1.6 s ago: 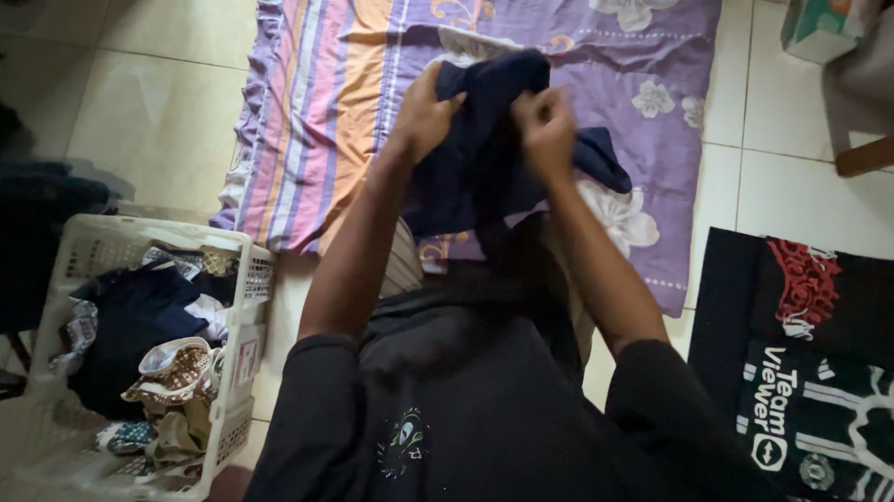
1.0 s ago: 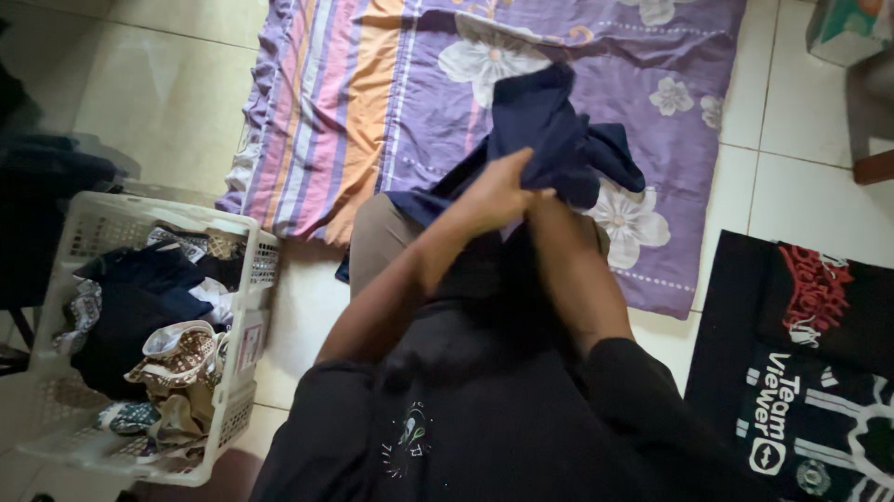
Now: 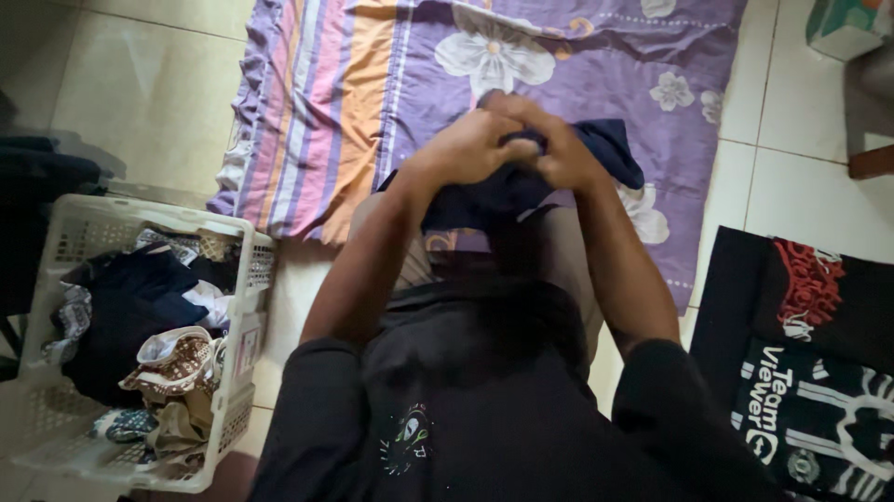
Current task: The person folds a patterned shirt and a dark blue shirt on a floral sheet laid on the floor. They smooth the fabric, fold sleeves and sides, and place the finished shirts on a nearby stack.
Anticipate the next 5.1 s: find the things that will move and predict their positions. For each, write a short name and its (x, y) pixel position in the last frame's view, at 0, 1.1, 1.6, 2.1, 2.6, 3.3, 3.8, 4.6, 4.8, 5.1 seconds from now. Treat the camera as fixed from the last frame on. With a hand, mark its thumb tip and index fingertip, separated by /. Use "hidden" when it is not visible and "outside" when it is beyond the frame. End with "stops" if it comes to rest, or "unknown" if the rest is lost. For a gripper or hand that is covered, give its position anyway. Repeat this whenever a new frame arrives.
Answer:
dark blue shirt: (503, 184) (510, 52) (506, 164) (464, 173) (450, 176) (474, 124) (469, 105) (467, 99) (474, 106) (471, 118)
left hand: (524, 150)/(523, 140) outside (386, 152)/(380, 138) (437, 219)/(435, 211) (383, 206)/(395, 191) (371, 26)/(368, 5) (438, 103)/(407, 93) (399, 169)/(390, 154) (461, 215)/(458, 186) (466, 245)/(472, 227)
right hand: (517, 151)/(504, 113) outside (510, 242)/(510, 238) (436, 262)/(431, 249) (525, 195)/(510, 179) (585, 32)/(602, 27) (530, 107)/(557, 90) (528, 186)/(537, 173) (500, 228)/(487, 203) (490, 251)/(487, 233)

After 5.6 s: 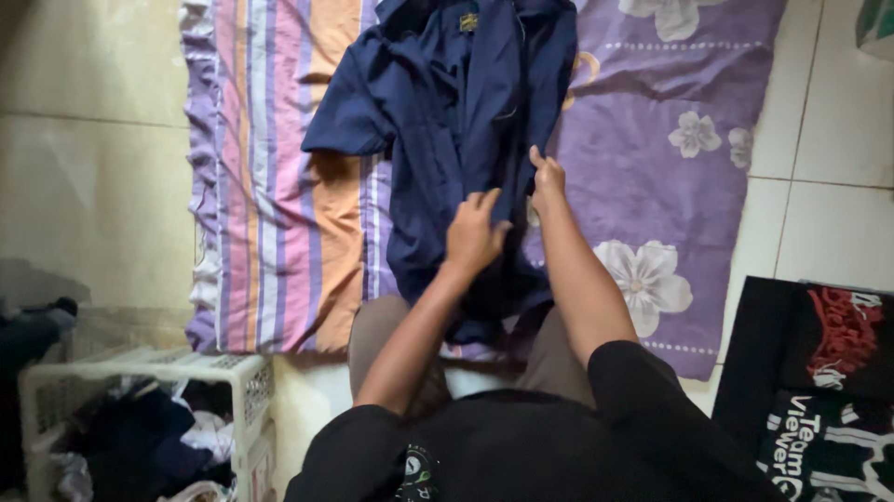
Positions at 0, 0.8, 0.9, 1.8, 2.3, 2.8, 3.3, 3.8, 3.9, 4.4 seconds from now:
dark blue shirt: (458, 153) (444, 153) (442, 152) (456, 145) (455, 183) (466, 216) (446, 216) (450, 241) (450, 248) (452, 262)
left hand: (503, 228)/(494, 197) (466, 206)/(466, 203) (452, 192)/(452, 191) (352, 34)/(353, 34) (333, 105)/(333, 90) (418, 185)/(403, 189) (469, 249)/(468, 246) (483, 272)/(476, 274) (478, 278)/(473, 279) (480, 300)/(479, 299)
right hand: (532, 146)/(532, 151) (465, 177)/(470, 163) (475, 154)/(482, 147) (600, 69)/(593, 64) (607, 111)/(617, 76) (530, 178)/(537, 168) (487, 244)/(487, 250) (488, 258)/(487, 265) (489, 266)/(489, 269) (486, 267)/(498, 276)

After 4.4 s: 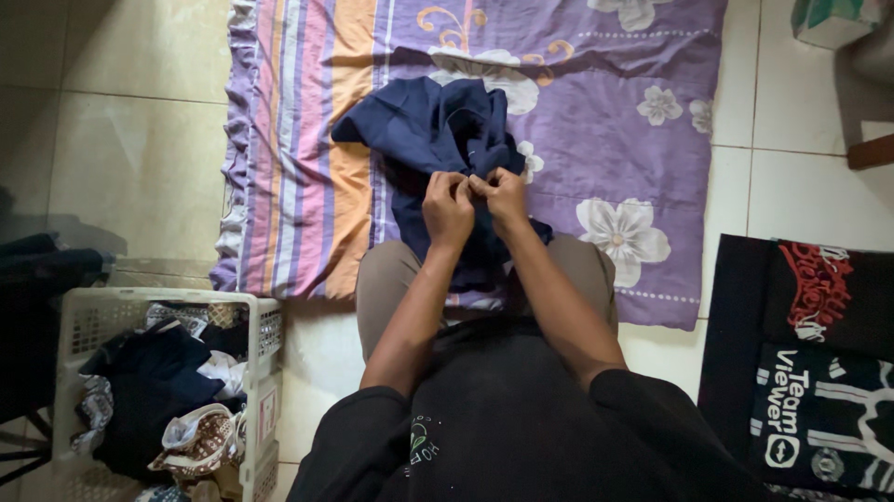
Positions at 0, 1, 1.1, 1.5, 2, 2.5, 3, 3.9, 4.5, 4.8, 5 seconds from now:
dark blue shirt: (440, 160) (433, 152) (433, 150) (428, 137) (427, 157) (475, 167) (472, 163) (457, 155) (456, 167) (469, 171) (479, 157)
left hand: (462, 181)/(462, 180) (466, 170)/(463, 172) (468, 168)/(465, 171) (467, 146)/(465, 151) (480, 90)/(478, 95) (484, 43)/(483, 30) (472, 48)/(471, 54) (453, 51)/(451, 52) (475, 99)/(479, 87) (490, 115)/(490, 106) (464, 94)/(464, 92)
right hand: (472, 177)/(483, 186) (476, 178)/(488, 183) (476, 175)/(488, 180) (481, 155)/(484, 157) (494, 95)/(495, 103) (500, 38)/(501, 51) (483, 54)/(486, 65) (455, 91)/(477, 64) (477, 104)/(479, 108) (493, 86)/(495, 96) (515, 90)/(519, 91)

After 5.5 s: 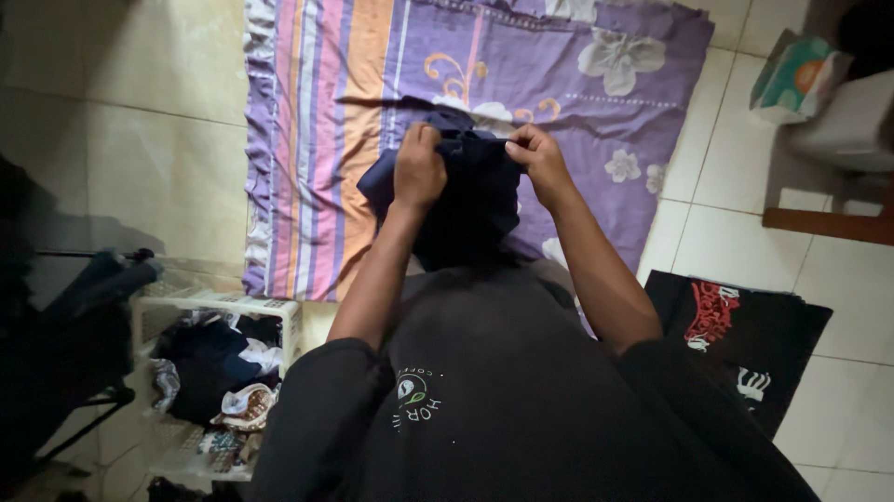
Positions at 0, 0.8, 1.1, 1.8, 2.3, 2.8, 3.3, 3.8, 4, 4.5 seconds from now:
dark blue shirt: (461, 195) (443, 208) (440, 225) (439, 234) (438, 238) (433, 235) (431, 235) (431, 239) (431, 239) (426, 234)
left hand: (438, 147)/(440, 135) (463, 261)/(458, 240) (459, 275)/(457, 260) (459, 275)/(457, 273) (468, 266)/(468, 266) (467, 258)/(465, 257) (467, 256)/(466, 256) (470, 263)/(469, 260) (474, 258)/(468, 258) (462, 238)/(463, 238)
right hand: (509, 146)/(511, 146) (485, 237)/(481, 242) (469, 271)/(469, 270) (467, 269)/(466, 271) (477, 259)/(475, 259) (479, 256)/(479, 250) (482, 260)/(478, 254) (479, 261)/(477, 260) (478, 260)/(481, 259) (475, 255)/(476, 254)

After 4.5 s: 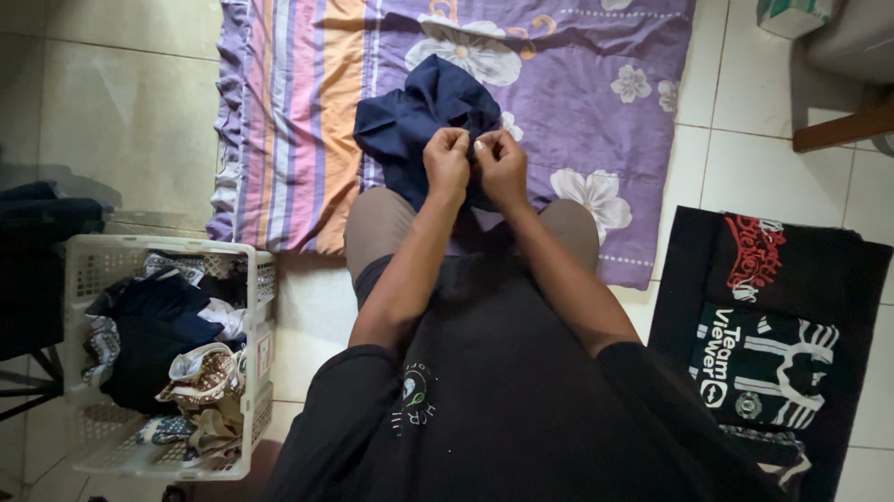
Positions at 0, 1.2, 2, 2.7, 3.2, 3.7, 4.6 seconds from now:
dark blue shirt: (426, 125) (460, 160) (448, 146) (499, 173) (484, 120) (453, 131) (455, 139)
left hand: (466, 133)/(467, 135) (475, 106)/(475, 99) (486, 148)/(485, 143) (440, 84)/(443, 74) (394, 27)/(397, 13) (433, 151)/(427, 152) (446, 150)/(439, 137)
right hand: (479, 142)/(480, 141) (491, 167)/(499, 167) (531, 148)/(525, 145) (599, 164)/(581, 142) (571, 74)/(581, 80) (499, 132)/(494, 124) (471, 138)/(481, 131)

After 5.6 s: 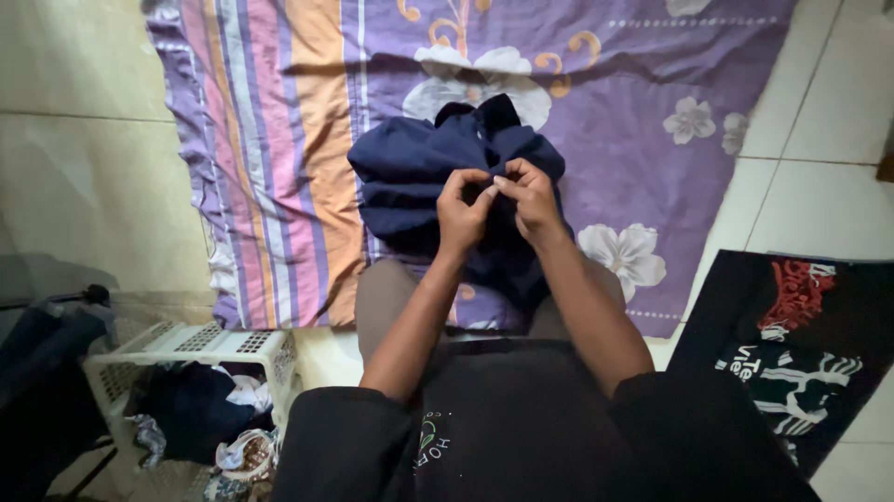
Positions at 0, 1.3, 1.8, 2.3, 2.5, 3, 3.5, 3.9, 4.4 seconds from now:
dark blue shirt: (461, 181) (469, 245) (465, 242) (473, 239) (472, 220) (487, 247) (492, 253) (504, 268) (506, 247)
left hand: (488, 185)/(482, 178) (503, 260)/(500, 255) (506, 256)/(505, 247) (495, 225)/(493, 224) (493, 206)/(493, 205) (504, 223)/(500, 209) (506, 211)/(510, 201) (525, 241)/(533, 212) (543, 235)/(525, 210)
right hand: (498, 179)/(502, 172) (510, 241)/(527, 221) (520, 256)/(534, 219) (507, 273)/(533, 248) (509, 251)/(537, 226) (525, 255)/(526, 251) (550, 242)/(548, 245) (593, 255)/(583, 261) (629, 242)/(604, 242)

